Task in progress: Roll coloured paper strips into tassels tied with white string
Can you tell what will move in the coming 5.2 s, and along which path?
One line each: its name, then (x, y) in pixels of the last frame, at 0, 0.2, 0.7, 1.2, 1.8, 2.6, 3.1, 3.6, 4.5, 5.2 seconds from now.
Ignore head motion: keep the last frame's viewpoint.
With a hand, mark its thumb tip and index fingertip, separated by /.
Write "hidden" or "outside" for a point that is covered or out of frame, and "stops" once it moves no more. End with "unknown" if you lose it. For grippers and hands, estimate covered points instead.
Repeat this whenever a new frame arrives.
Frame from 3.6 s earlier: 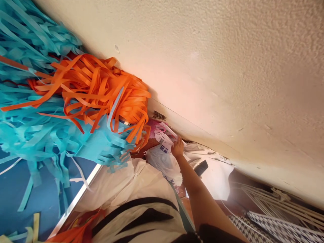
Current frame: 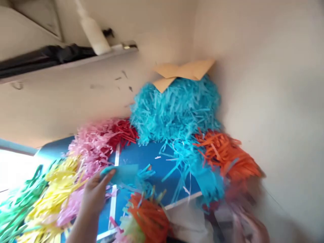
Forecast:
blue fringed paper sheet: (126, 175) (127, 181) (107, 168) (110, 180) (103, 177) (61, 187) (132, 170) (136, 168) (139, 168) (140, 168)
left hand: (116, 170)/(116, 173) (116, 174)/(119, 175) (95, 171)/(103, 168) (103, 169)/(108, 169) (88, 174)/(95, 174) (47, 202)/(56, 196) (119, 184)/(125, 183) (134, 183)/(140, 181) (132, 168)/(133, 171) (132, 168)/(133, 170)
right hand: (225, 214)/(226, 207) (165, 188)/(164, 174) (106, 179)/(108, 178) (114, 170)/(116, 163) (110, 179)/(113, 167) unknown

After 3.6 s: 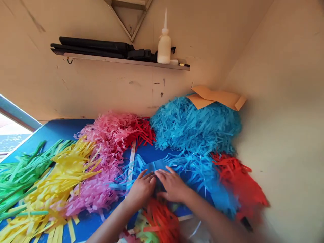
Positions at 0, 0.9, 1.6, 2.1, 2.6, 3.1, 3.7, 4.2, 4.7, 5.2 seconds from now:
left hand: (153, 184)/(157, 183) (150, 168)/(148, 171) (149, 168)/(147, 170) (152, 170)/(153, 170) (146, 171)/(150, 170) (150, 170)/(150, 173) (148, 167)/(147, 173) (150, 168)/(152, 170) (150, 167)/(151, 170) (147, 169)/(147, 171)
right hand: (161, 194)/(156, 173) (159, 166)/(161, 168) (159, 165)/(161, 165) (163, 164)/(161, 160) (165, 170)/(160, 165) (163, 167)/(162, 167) (160, 163)/(162, 164) (161, 167)/(160, 167) (157, 169)/(157, 166) (163, 167)/(165, 167)

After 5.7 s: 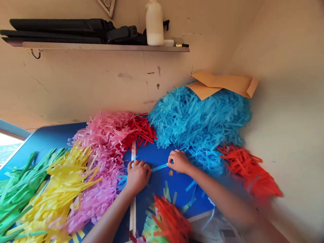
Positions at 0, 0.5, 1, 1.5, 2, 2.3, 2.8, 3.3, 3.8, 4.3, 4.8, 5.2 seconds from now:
blue fringed paper sheet: (159, 167) (158, 166) (159, 169) (160, 172) (162, 171) (159, 171) (159, 174) (161, 203) (131, 207) (149, 214) (155, 230) (153, 229)
thin white string: (199, 153) (199, 153) (199, 153) (199, 153) (199, 153) (199, 153) (191, 152) (184, 151) (177, 150) (173, 161) (167, 196) (168, 200)
left hand: (151, 169)/(150, 170) (155, 171)/(156, 172) (151, 173)/(156, 172) (151, 177)/(151, 178) (154, 176)/(159, 176) (154, 176)/(160, 178) (155, 178)/(160, 177) (157, 191)/(161, 188) (123, 185)/(123, 185) (152, 181)/(152, 183) (164, 188)/(165, 191) (168, 196)/(167, 190)
right hand: (168, 163)/(170, 164) (161, 165)/(164, 168) (164, 168)/(164, 170) (167, 169)/(169, 170) (167, 166)/(168, 167) (162, 171)/(162, 173) (158, 174)/(157, 177) (159, 191)/(160, 180) (173, 151)/(170, 149) (172, 160)/(169, 160) (169, 187)/(169, 181) (170, 195)/(170, 188)

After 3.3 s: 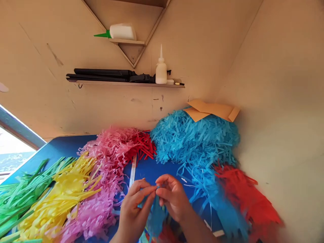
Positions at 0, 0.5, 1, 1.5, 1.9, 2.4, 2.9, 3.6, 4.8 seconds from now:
blue fringed paper sheet: (157, 213) (128, 218) (145, 230) outside outside outside outside (150, 242) (153, 235)
thin white string: (181, 166) (174, 164) (171, 173) (163, 198) (163, 202) (164, 202) (165, 202) (195, 174) (183, 170)
white ribbon string: (202, 225) (202, 225) (202, 225) (202, 225) (202, 225) (202, 225) (202, 225) (202, 225) (160, 209)
left hand: (154, 193)/(158, 191) (127, 186)/(126, 189) (151, 188)/(150, 192) (160, 197)/(161, 202) (164, 206)/(163, 201) (164, 204)/(164, 207) (164, 205)/(166, 208) (164, 204)/(162, 205) (158, 200)/(156, 198)
right hand: (156, 192)/(157, 186) (171, 166)/(168, 164) (170, 175)/(167, 174) (165, 197)/(166, 192) (165, 204)/(166, 199) (167, 201)/(168, 207) (168, 204)/(167, 206) (191, 176)/(187, 175) (161, 201)/(162, 204)

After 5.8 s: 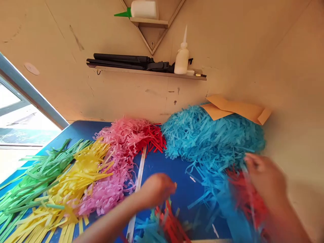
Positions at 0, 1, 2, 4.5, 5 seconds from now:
red fringed paper sheet: hidden (145, 137) (150, 136) (167, 184) (162, 182)
white ribbon string: (249, 189) (232, 184) stops
left hand: (168, 176)/(166, 178) (135, 143)/(134, 143) (147, 140)/(144, 141) (151, 190)/(161, 187) (156, 193)/(162, 188)
right hand: (235, 160)/(236, 153) (159, 143)/(160, 140) (155, 142)/(154, 142) (190, 189)/(187, 182) (170, 178)/(170, 170)

